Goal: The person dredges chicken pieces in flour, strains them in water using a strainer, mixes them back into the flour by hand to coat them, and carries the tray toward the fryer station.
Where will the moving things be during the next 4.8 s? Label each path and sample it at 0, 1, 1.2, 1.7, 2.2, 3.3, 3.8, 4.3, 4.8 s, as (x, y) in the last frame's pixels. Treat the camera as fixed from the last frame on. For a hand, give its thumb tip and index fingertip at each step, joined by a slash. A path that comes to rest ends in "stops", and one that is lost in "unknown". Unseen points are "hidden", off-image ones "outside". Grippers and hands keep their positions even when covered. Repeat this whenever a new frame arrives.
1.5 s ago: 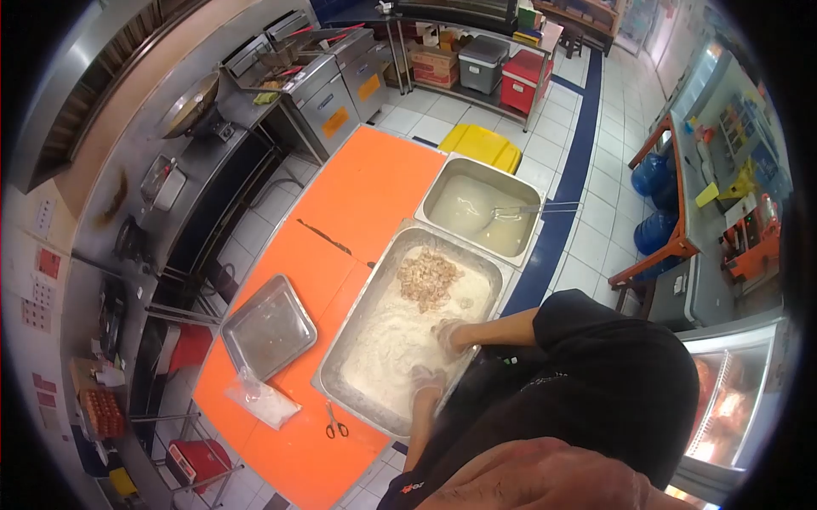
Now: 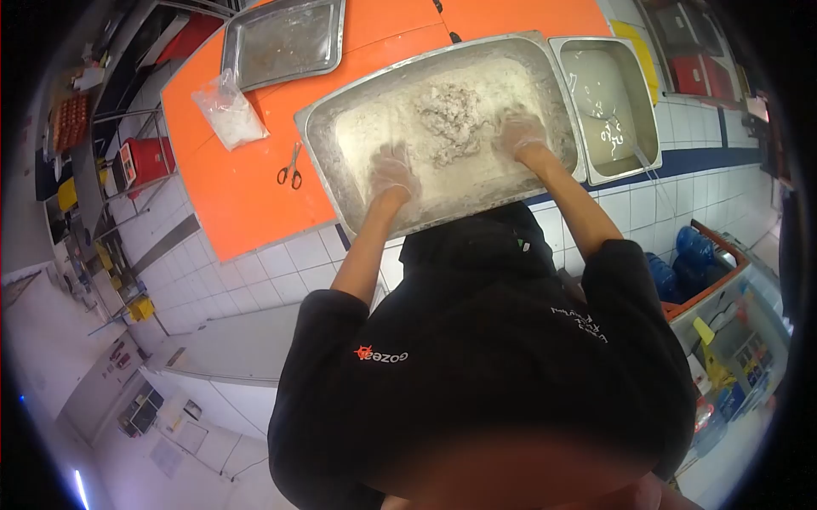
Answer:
pile of chicken pieces: (451, 122) (450, 120) (455, 129) (456, 134) (449, 131) (454, 150) (456, 128) (473, 142) (465, 139)
left hand: (416, 175)/(395, 147) (429, 92)/(431, 95) (440, 122)/(443, 113) (453, 131)/(427, 113) (453, 159)/(428, 139) (427, 111)/(432, 115) (442, 120)/(433, 111) (450, 117)/(449, 117) (466, 152)/(447, 118)
right hand: (497, 135)/(507, 120) (447, 83)/(450, 88) (463, 106)/(463, 101) (469, 127)/(475, 115) (464, 166)/(476, 163) (427, 127)/(436, 129) (462, 143)/(472, 122) (463, 124)/(443, 107) (472, 143)/(477, 114)

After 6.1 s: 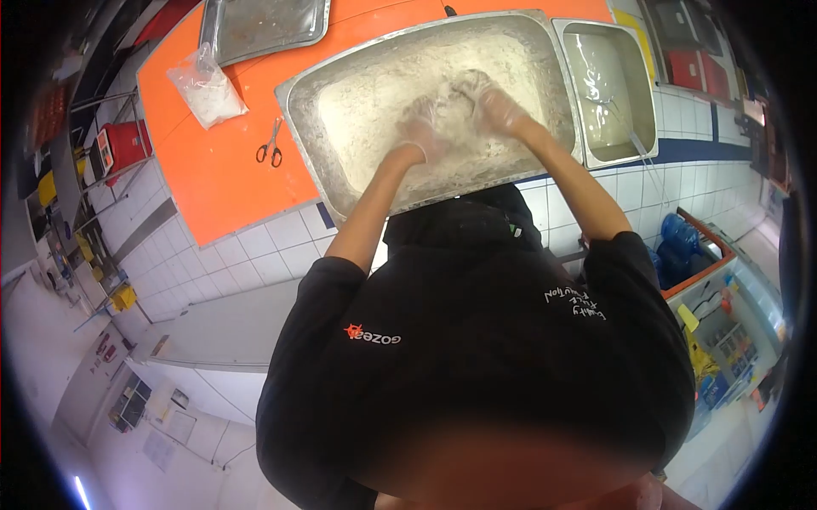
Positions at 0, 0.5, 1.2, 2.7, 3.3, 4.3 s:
pile of chicken pieces: (456, 108) (462, 91) (456, 97) (444, 93) (454, 114) (455, 120)
left hand: (454, 130)/(431, 94) (440, 119)/(420, 97) (454, 135)/(443, 133) (387, 70)/(382, 67) (437, 131)/(426, 92) (460, 128)/(434, 92)
right hand: (464, 112)/(453, 85) (485, 90)/(492, 80) (464, 128)/(455, 130) (457, 58)/(464, 72) (474, 119)/(461, 87) (462, 118)/(467, 108)

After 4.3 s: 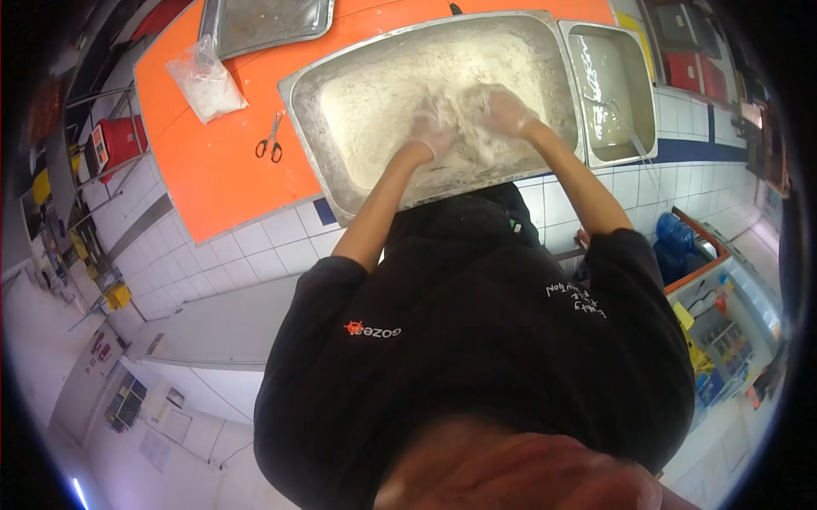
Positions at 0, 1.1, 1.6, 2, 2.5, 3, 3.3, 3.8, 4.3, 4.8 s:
pile of chicken pieces: (460, 117) (467, 103) (469, 103) (454, 93) (462, 98) (456, 92) (461, 97) (458, 103) (465, 114) (485, 105)
left hand: (464, 125)/(438, 89) (473, 129)/(453, 109) (450, 91)/(431, 60) (436, 97)/(431, 76) (441, 82)/(432, 77) (431, 81)/(432, 76) (461, 88)/(450, 79) (418, 57)/(426, 62) (457, 124)/(430, 111) (463, 101)/(464, 84)
right hand: (467, 115)/(471, 106) (477, 109)/(479, 114) (490, 92)/(496, 85) (460, 84)/(478, 80) (481, 93)/(489, 84) (476, 98)/(488, 92) (466, 88)/(476, 85) (447, 61)/(456, 61) (480, 117)/(486, 130) (535, 104)/(517, 97)

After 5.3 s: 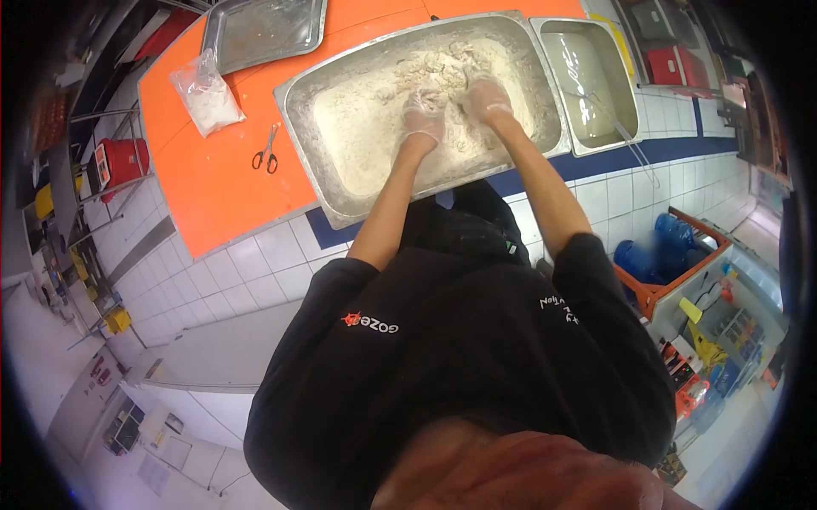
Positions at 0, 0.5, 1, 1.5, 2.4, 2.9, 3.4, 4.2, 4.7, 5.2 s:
pile of chicken pieces: (449, 89) (438, 102) (457, 96) (453, 87) (479, 126) (461, 117) (444, 93) (430, 100) (435, 119) (438, 103)
left hand: (438, 108)/(419, 86) (427, 96)/(415, 64) (451, 86)/(447, 72) (454, 94)/(433, 88) (481, 120)/(466, 107) (430, 100)/(420, 86) (434, 72)/(425, 68) (416, 83)/(405, 74) (422, 154)/(418, 159) (444, 185)/(429, 164)
right hand: (456, 92)/(472, 86) (429, 79)/(440, 75) (460, 87)/(467, 86) (462, 119)/(471, 116) (496, 126)/(488, 124) (494, 107)/(498, 106) (442, 72)/(443, 78) (416, 74)/(424, 70) (451, 127)/(468, 125) (503, 126)/(517, 119)

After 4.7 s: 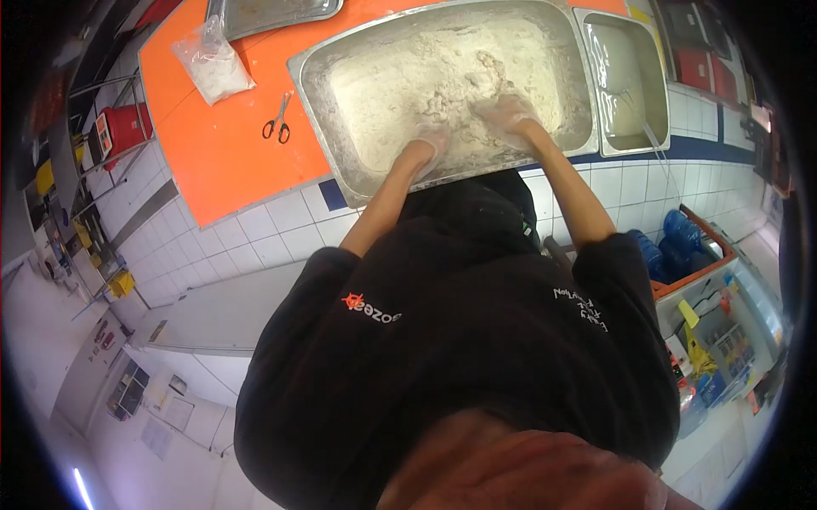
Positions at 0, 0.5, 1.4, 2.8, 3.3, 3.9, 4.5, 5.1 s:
large steel flour tray: (443, 94) (447, 93) (476, 25) hidden hidden hidden hidden hidden
pile of chicken pieces: (462, 99) (469, 87) (481, 9) outside hidden hidden hidden hidden
left hand: (445, 132)/(439, 136) (468, 173)/(453, 148) (512, 78)/(501, 80) unknown
right hand: (478, 109)/(495, 108) (531, 111)/(545, 105) outside unknown

